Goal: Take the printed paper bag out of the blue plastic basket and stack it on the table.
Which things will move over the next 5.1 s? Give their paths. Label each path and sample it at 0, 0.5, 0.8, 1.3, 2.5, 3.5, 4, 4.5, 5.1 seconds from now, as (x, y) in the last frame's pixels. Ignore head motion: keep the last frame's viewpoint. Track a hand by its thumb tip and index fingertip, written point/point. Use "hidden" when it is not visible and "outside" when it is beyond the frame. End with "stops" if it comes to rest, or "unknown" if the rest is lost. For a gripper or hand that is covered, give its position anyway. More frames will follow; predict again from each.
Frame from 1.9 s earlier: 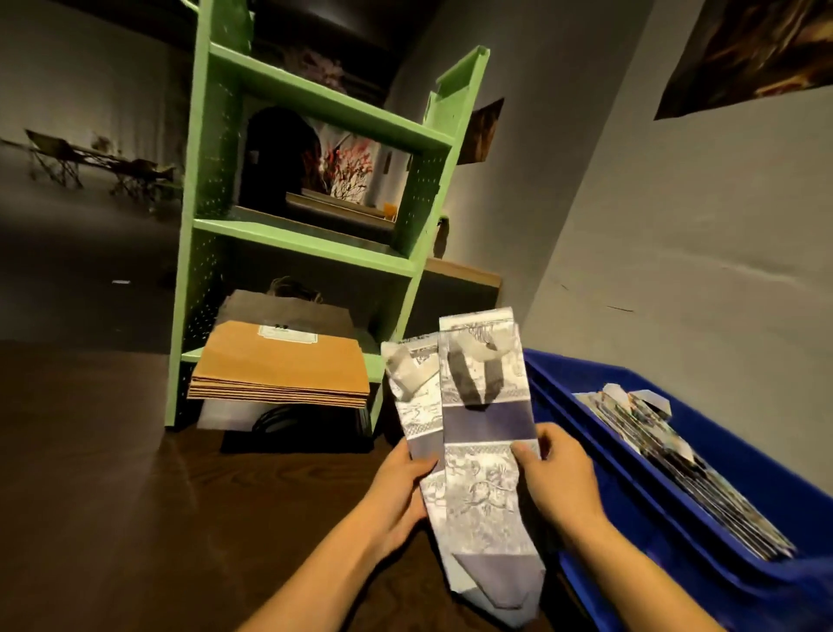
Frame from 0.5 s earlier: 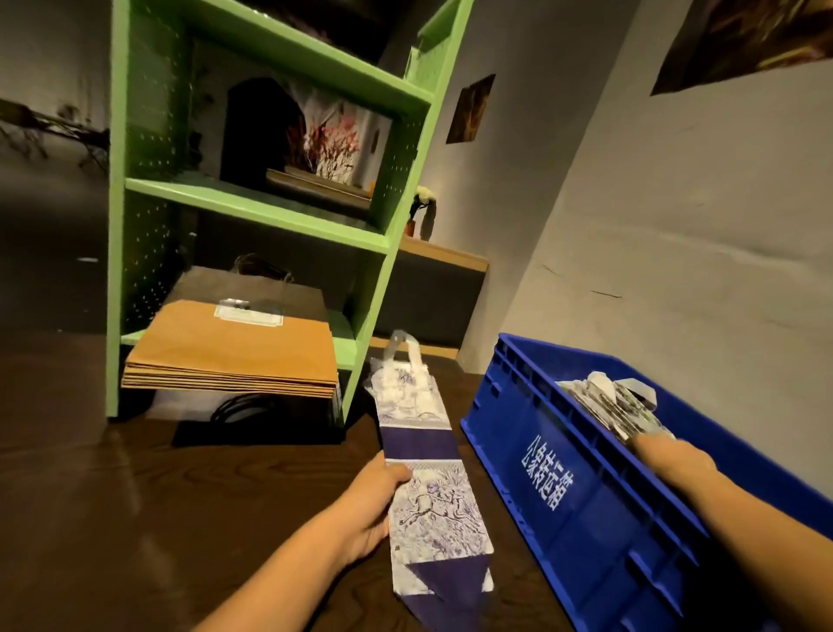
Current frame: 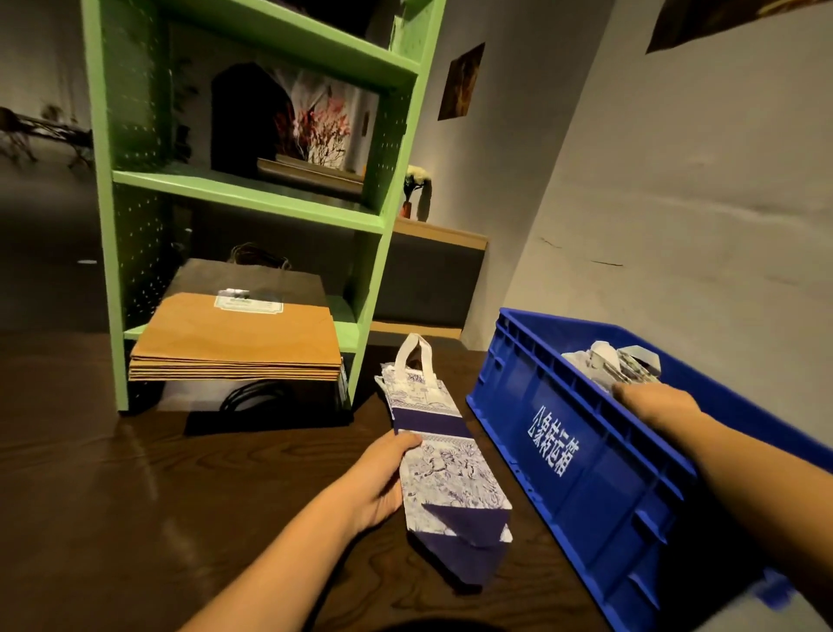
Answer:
stack of white and navy printed bags: (440, 464) (441, 471) (437, 468) (438, 467) (439, 467) (437, 454) (414, 442) (407, 458) (490, 340)
bunch of white and navy printed bags: hidden hidden hidden (635, 384) (624, 383) (674, 200) (484, 415) (454, 430) hidden
left hand: (423, 446)/(438, 438) (420, 463)/(440, 444) (416, 463)/(434, 444) (416, 465)/(432, 444) (416, 464)/(434, 444) (417, 448)/(425, 418) (425, 431)/(435, 410) (412, 422)/(437, 428) (455, 410)/(442, 378)
right hand: (618, 405)/(620, 413) (655, 412)/(655, 416) (650, 418)/(652, 421) (670, 393)/(672, 391) (647, 409)/(642, 420) (716, 240)/(725, 232) (503, 401)/(503, 379) (472, 425)/(487, 396) (472, 425)/(520, 380)

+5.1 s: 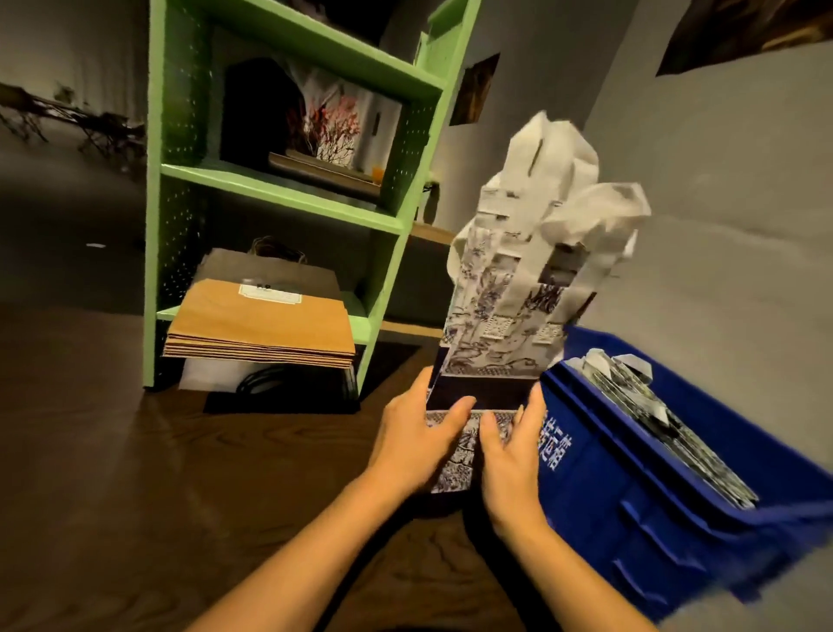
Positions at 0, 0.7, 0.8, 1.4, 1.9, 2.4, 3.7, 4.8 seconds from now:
stack of white and navy printed bags: (501, 339) (447, 445) (445, 441) (454, 446) (449, 447) (449, 447) (448, 438) (430, 423)
bunch of white and navy printed bags: hidden hidden hidden hidden (616, 384) (607, 388) (680, 243) (540, 337)
left hand: (466, 400)/(455, 371) (425, 441)/(437, 430) (426, 441)/(436, 429) (435, 450)/(450, 428) (430, 450)/(442, 426) (430, 447)/(443, 427) (427, 443)/(441, 420) (420, 413)/(422, 396)
right hand: (480, 416)/(527, 378) (617, 398)/(618, 391) (630, 427)/(631, 423) (638, 422)/(634, 420) (640, 421)/(644, 357) (643, 434)/(641, 431) (695, 296)/(703, 293) (547, 350)/(552, 340)

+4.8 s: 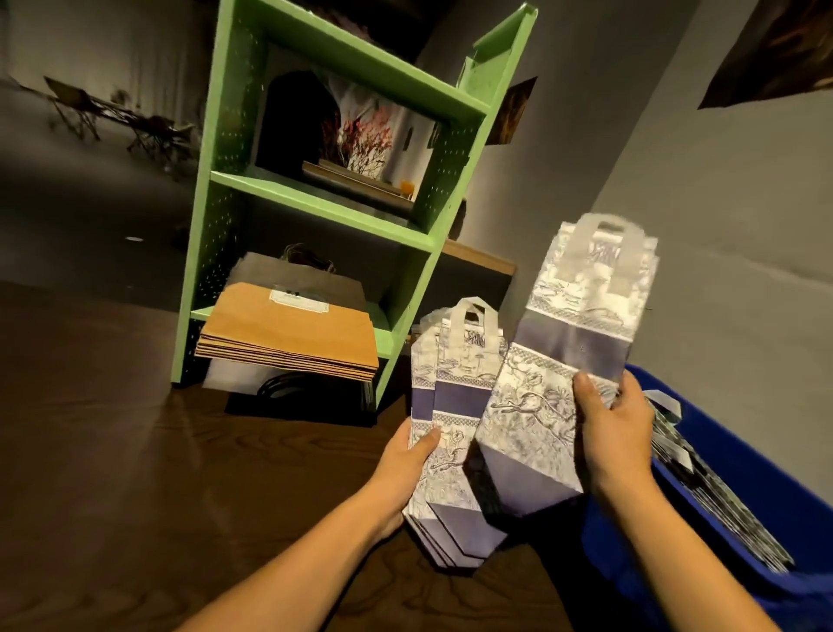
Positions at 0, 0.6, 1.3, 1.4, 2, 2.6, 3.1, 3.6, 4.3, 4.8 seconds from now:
stack of white and navy printed bags: (449, 443) (458, 470) (464, 473) (466, 475) (466, 474) (467, 472) (465, 473) (465, 471) (466, 470) (463, 477)
bunch of white and navy printed bags: hidden hidden hidden hidden hidden hidden (636, 432) (669, 419) (701, 393) (593, 334)
left hand: (440, 432)/(443, 415) (461, 472)/(460, 453) (445, 473)/(456, 449) (445, 473)/(455, 448) (449, 471)/(460, 449) (451, 468)/(462, 447) (451, 469)/(461, 447) (451, 468)/(460, 447) (452, 470)/(462, 449) (446, 475)/(450, 442)
right hand: (577, 379)/(582, 369) (571, 348)/(569, 326) (666, 460)/(664, 458) (665, 455)/(668, 455) (672, 442)/(679, 440) (657, 466)/(658, 472) (655, 473)/(658, 474) (699, 431)/(697, 427) (728, 402)/(734, 403) (618, 334)/(622, 323)

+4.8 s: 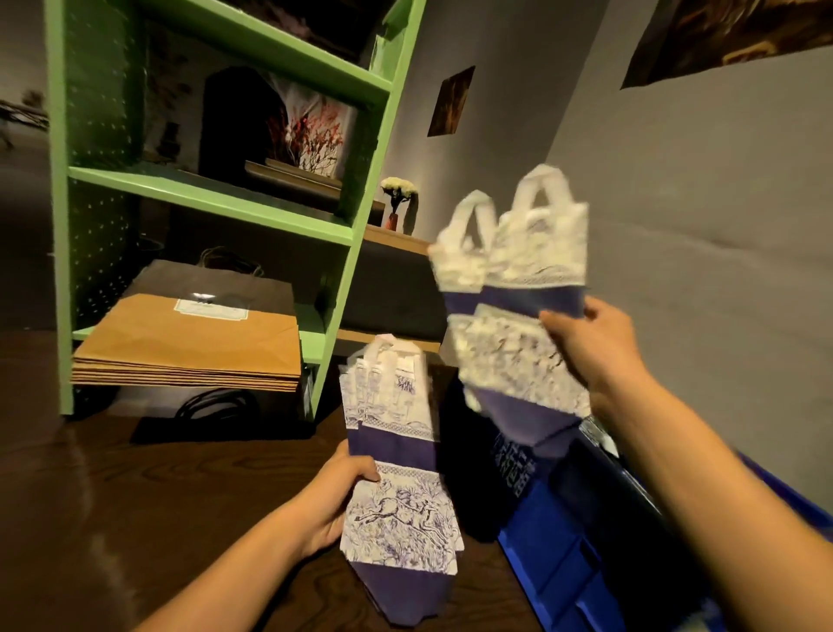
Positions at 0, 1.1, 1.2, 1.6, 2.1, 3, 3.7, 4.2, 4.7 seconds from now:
left hand: (378, 483)/(387, 446) (389, 478)/(392, 450) (392, 481)/(395, 452) (399, 476)/(400, 449) stops
right hand: (541, 318)/(545, 305) (457, 345)/(450, 330) (524, 312)/(507, 308) (593, 449)/(605, 452) (593, 436)/(597, 442) (614, 436)/(622, 439) (618, 439)/(617, 426) (629, 440)/(631, 439) (621, 429)/(620, 410)

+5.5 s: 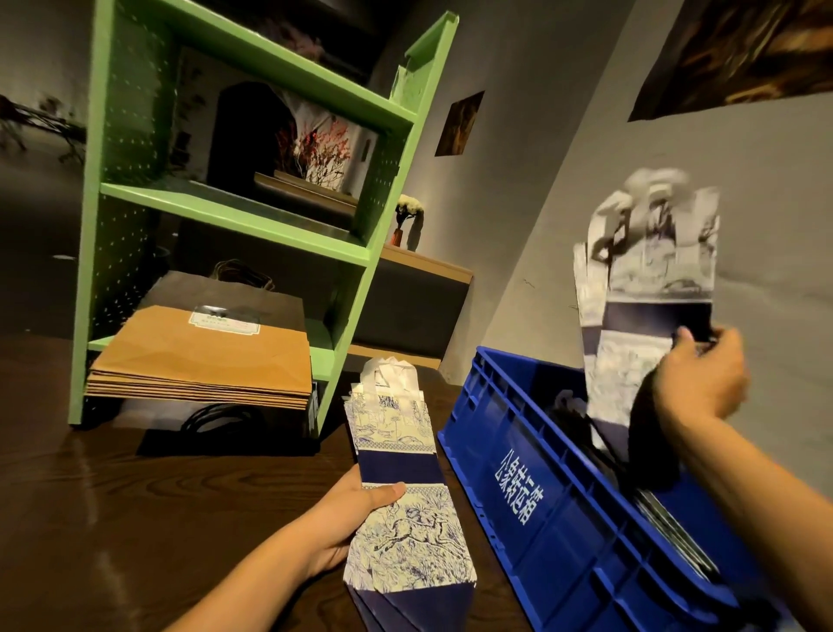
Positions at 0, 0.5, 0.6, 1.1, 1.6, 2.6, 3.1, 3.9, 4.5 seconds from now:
stack of white and navy printed bags: (405, 499) (375, 507) (370, 507) (375, 507) (389, 492) (431, 400) (406, 489) (416, 492) (417, 492)
bunch of white and navy printed bags: (644, 332) (455, 474) (452, 469) (435, 468) (476, 421) hidden hidden hidden hidden
left hand: (405, 493)/(408, 470) (385, 455)/(390, 454) (386, 464)/(392, 455) (389, 449)/(394, 436) (380, 447)/(380, 432) (408, 453)/(381, 391) (412, 500)/(397, 467) (399, 495)/(412, 477) (399, 497)/(412, 478)
right hand: (690, 335)/(702, 337) (477, 443)/(483, 448) (480, 432)/(486, 437) (450, 448)/(473, 440) (485, 417)/(494, 405) (426, 453)/(488, 408) (548, 348)/(532, 339) (672, 455)/(671, 444) (627, 478)/(646, 481)

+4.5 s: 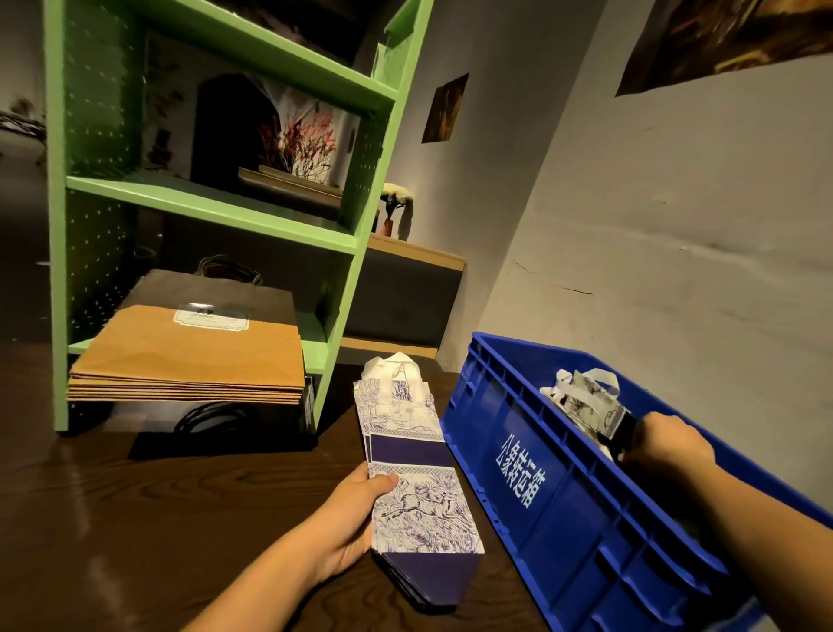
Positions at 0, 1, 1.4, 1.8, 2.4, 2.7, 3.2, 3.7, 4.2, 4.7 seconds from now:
stack of white and navy printed bags: (416, 482) (413, 484) (412, 482) (406, 480) (403, 475) (400, 476) (412, 480) stops
bunch of white and navy printed bags: (609, 424) (628, 405) (638, 315) (496, 391) (470, 341) hidden hidden hidden hidden hidden
bunch of white and navy printed bags: hidden hidden hidden hidden hidden hidden hidden (607, 440) (602, 443) (624, 440)
left hand: (399, 487)/(411, 468) (397, 490)/(408, 471) (392, 490)/(403, 469) (387, 484)/(401, 465) (376, 431)/(369, 442) (384, 435)/(385, 451) (400, 483)/(397, 467) stops
right hand: (627, 456)/(646, 458) (662, 424)/(666, 423) (692, 290)/(706, 309) (540, 386)/(532, 398) (517, 360)/(509, 354) (402, 462)/(415, 455) (594, 361)/(590, 363) (638, 446)/(641, 445) (630, 494)/(633, 497) (658, 443)/(668, 450)

